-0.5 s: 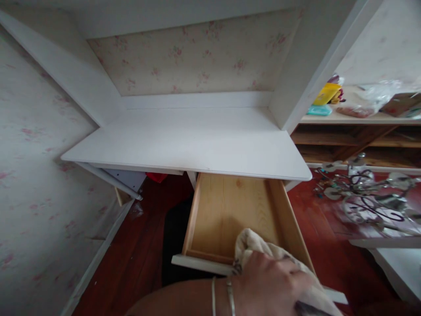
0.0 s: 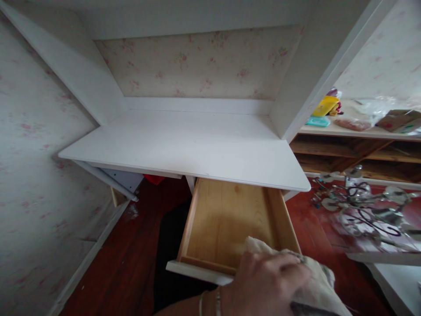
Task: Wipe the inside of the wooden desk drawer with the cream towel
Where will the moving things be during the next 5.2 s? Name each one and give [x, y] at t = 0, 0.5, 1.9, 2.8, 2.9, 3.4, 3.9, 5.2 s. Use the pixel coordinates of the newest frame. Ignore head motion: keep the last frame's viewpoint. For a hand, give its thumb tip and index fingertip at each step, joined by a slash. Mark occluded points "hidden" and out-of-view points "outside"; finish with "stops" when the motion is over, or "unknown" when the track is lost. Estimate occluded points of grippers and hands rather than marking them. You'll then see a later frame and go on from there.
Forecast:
cream patterned towel: [299, 276] [163, 229] [203, 217] [212, 221] [213, 220] [201, 219] [202, 193] [276, 201]
wooden drawer with white front: [236, 230] [242, 206] [236, 190] stops
left hand: [310, 307]/[319, 280] [165, 227]/[150, 217] [203, 223]/[202, 212] [202, 225]/[205, 231] [197, 222]/[206, 223] [199, 213]/[197, 210] [200, 185]/[201, 181] [274, 194]/[277, 192]

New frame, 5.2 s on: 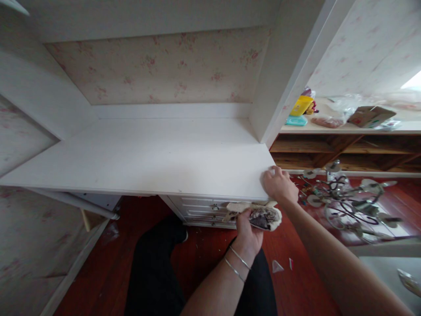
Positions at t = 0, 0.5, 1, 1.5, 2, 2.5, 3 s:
cream patterned towel: [255, 216] [209, 215] [180, 209] [193, 209] [250, 213] [240, 219] [197, 213]
left hand: [253, 207]/[256, 205] [210, 210]/[207, 208] [180, 203]/[179, 199] [191, 204]/[189, 197] [249, 204]/[247, 199] [238, 213]/[240, 212] [199, 208]/[196, 207]

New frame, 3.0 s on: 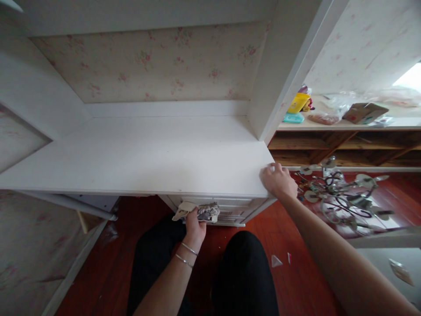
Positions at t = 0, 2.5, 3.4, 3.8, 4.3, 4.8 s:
cream patterned towel: [197, 212] hidden [183, 155] stops

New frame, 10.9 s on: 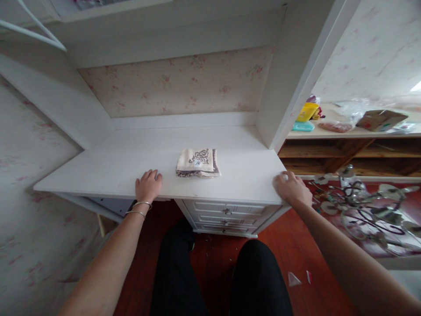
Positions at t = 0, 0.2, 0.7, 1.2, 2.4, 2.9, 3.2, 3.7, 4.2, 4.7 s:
cream patterned towel: [198, 162] [198, 162] [198, 162] [198, 162] [198, 162] [196, 163] [200, 164] [204, 210] [209, 217] [228, 219]
wooden drawer with white front: [227, 209] [227, 209] [227, 209] [230, 210] hidden [220, 282] stops
left hand: [159, 175]/[158, 171] [159, 175]/[158, 171] [181, 202]/[185, 202] [230, 219]/[233, 211] unknown
right hand: [280, 175]/[282, 173] [280, 175]/[282, 173] [278, 174]/[283, 173] [279, 175]/[282, 173] [252, 172]/[252, 164] [184, 178]/[186, 160] [196, 174]/[191, 164] [201, 225]/[190, 215] [202, 229]/[195, 217] [231, 230]/[214, 218]

